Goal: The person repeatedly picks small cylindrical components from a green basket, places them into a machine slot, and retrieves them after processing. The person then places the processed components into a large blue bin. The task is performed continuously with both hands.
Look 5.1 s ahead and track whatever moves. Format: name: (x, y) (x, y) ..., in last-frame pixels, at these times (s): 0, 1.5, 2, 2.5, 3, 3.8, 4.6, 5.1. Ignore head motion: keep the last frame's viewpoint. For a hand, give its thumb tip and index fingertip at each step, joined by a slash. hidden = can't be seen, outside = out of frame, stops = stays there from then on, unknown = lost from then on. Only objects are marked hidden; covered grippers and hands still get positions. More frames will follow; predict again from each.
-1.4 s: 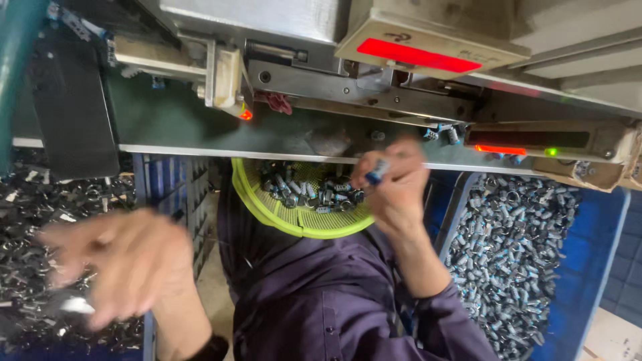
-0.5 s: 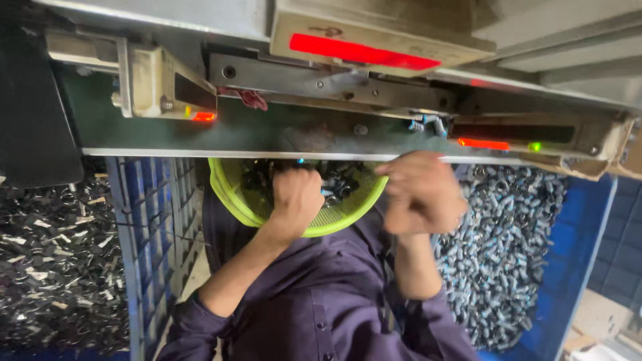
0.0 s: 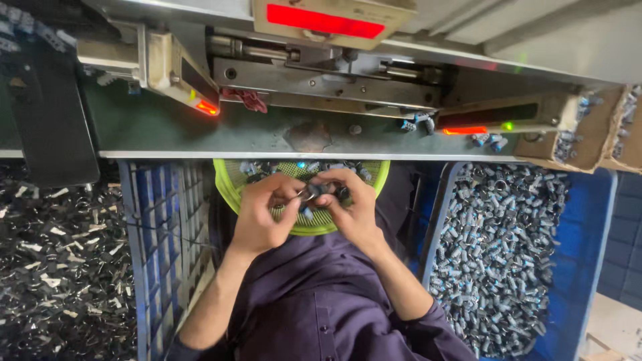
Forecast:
grey and blue cylindrical component: (315, 191) (340, 53) (340, 54) hidden hidden hidden hidden hidden
grey and blue cylindrical component: hidden hidden hidden (292, 190) (322, 169) (341, 56) (338, 52) (338, 52)
left hand: (298, 200)/(297, 195) (294, 223)/(301, 233) (278, 218)/(284, 220) (281, 206)/(280, 196) (134, 271)/(122, 269) (261, 215)/(270, 209) (341, 176)/(346, 161) (318, 195)/(312, 177)
right hand: (318, 197)/(323, 176) (359, 63)/(353, 57) (316, 179)/(315, 167) (291, 199)/(297, 185) (315, 173)/(335, 159) (363, 74)/(353, 49) (383, 172)/(386, 170) (329, 187)/(329, 161)

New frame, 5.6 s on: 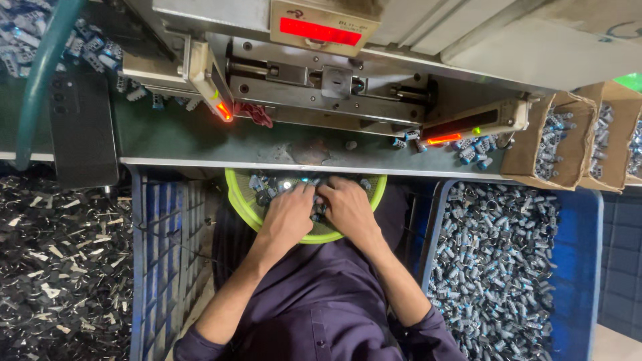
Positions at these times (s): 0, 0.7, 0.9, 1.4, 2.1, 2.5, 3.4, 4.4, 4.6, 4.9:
grey and blue cylindrical component: hidden (341, 213) (338, 211) (346, 182) (338, 84) (338, 84) hidden hidden hidden hidden
grey and blue cylindrical component: hidden hidden hidden hidden hidden (302, 217) (372, 189) (344, 75) (338, 82) (339, 84)
grey and blue cylindrical component: hidden hidden hidden hidden hidden hidden hidden hidden (292, 213) (309, 207)
dark metal ring clip: hidden (322, 225) (318, 226) (283, 208) (273, 228) (284, 218) hidden hidden hidden hidden
left hand: (312, 205)/(313, 192) (325, 223)/(325, 212) (311, 224)/(323, 214) (295, 219)/(291, 207) (280, 226)/(281, 216) (295, 225)/(293, 215) (293, 302)/(327, 256) (304, 212)/(303, 207) (299, 218)/(296, 213) (300, 216)/(293, 210)
right hand: (323, 200)/(323, 191) (351, 211)/(359, 199) (343, 214)/(351, 205) (343, 187)/(363, 174) (345, 148)/(341, 140) (311, 217)/(311, 210) (364, 195)/(383, 184) (353, 77)/(356, 73) (352, 83)/(347, 77) (310, 203)/(315, 187)

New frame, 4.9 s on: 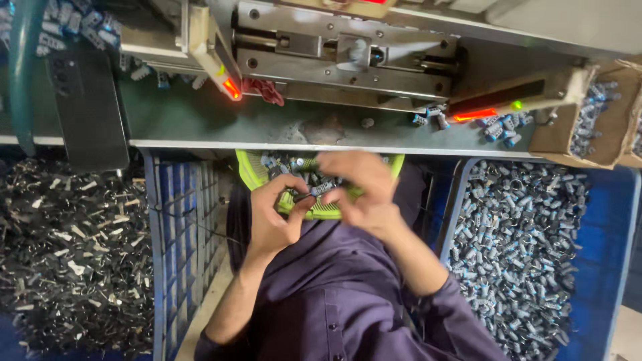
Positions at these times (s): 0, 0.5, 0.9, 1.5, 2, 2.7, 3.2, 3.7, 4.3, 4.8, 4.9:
grey and blue cylindrical component: (323, 188) (331, 192) (347, 171) (355, 51) (355, 55) (355, 55) hidden hidden hidden hidden hidden
grey and blue cylindrical component: hidden hidden hidden hidden (307, 201) (348, 177) (361, 181) (350, 58) (352, 52) (359, 49) (359, 49)
grey and blue cylindrical component: hidden hidden hidden hidden hidden hidden hidden (337, 175) (322, 184) (342, 186) (347, 179)
dark metal ring clip: hidden hidden hidden hidden hidden hidden hidden hidden (306, 184) (322, 190) (322, 183)
left hand: (314, 197)/(307, 191) (310, 202)/(320, 192) (299, 206)/(297, 199) (265, 229)/(280, 232) (292, 211)/(287, 202) (234, 244)/(224, 233) (333, 193)/(329, 177) (331, 190)/(328, 177) (299, 189)/(306, 182) (319, 199)/(313, 184) (328, 198)/(322, 177)
right hand: (325, 183)/(330, 166) (338, 203)/(343, 183) (352, 172)/(362, 165) (374, 50)/(370, 45) (308, 203)/(307, 192) (343, 179)/(356, 170) (358, 183)/(379, 175) (377, 62)/(369, 52) (371, 54)/(361, 46) (346, 184)/(350, 173) (350, 181)/(353, 173)

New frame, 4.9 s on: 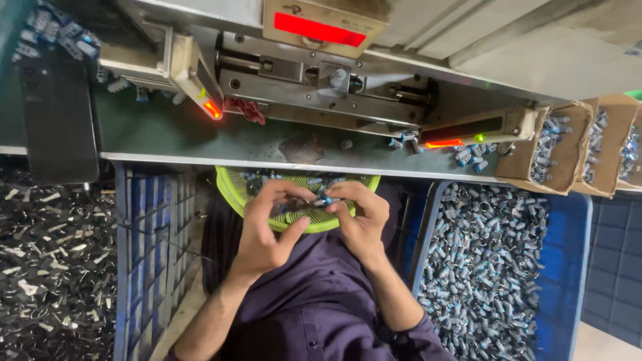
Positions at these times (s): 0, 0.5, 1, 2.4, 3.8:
grey and blue cylindrical component: (325, 200) (326, 205) (337, 171) (335, 83) hidden
grey and blue cylindrical component: hidden hidden hidden (287, 214) (338, 81)
dark metal ring clip: (301, 204) (305, 222) (266, 244) hidden hidden
left hand: (305, 219)/(300, 198) (311, 223)/(307, 217) (248, 227)/(272, 230) (271, 226)/(266, 214) (301, 196)/(301, 195)
right hand: (329, 201)/(332, 194) (321, 206)/(336, 194) (343, 169)/(356, 165) (284, 221)/(288, 204) (376, 151)/(357, 130)

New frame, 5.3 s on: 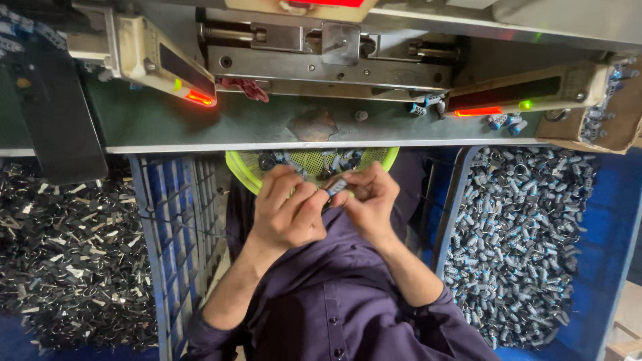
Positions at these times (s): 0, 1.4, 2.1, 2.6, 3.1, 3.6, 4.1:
grey and blue cylindrical component: (336, 187) (343, 43) hidden hidden hidden hidden hidden
grey and blue cylindrical component: hidden (323, 177) (372, 101) (336, 47) (337, 44) (337, 44) hidden
grey and blue cylindrical component: hidden hidden hidden hidden (336, 196) (343, 187) (358, 159)
left hand: (312, 199)/(321, 194) (309, 189)/(307, 181) (262, 233)/(275, 216) (337, 186)/(321, 182) (324, 195)/(328, 190) (330, 197)/(325, 184) (170, 350)/(192, 337)
right hand: (340, 190)/(355, 177) (336, 177)/(335, 168) (358, 90)/(383, 80) (362, 47)/(350, 41) (343, 211)/(346, 182) (342, 192)/(361, 180) (360, 156)/(380, 154)

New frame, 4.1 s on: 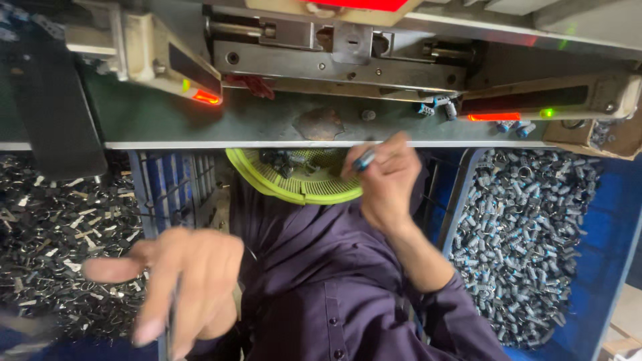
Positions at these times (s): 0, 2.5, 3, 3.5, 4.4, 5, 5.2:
grey and blue cylindrical component: hidden hidden hidden hidden (304, 189) (327, 173) (369, 126)
right hand: (366, 156)/(386, 155) (332, 190)/(357, 162) unknown

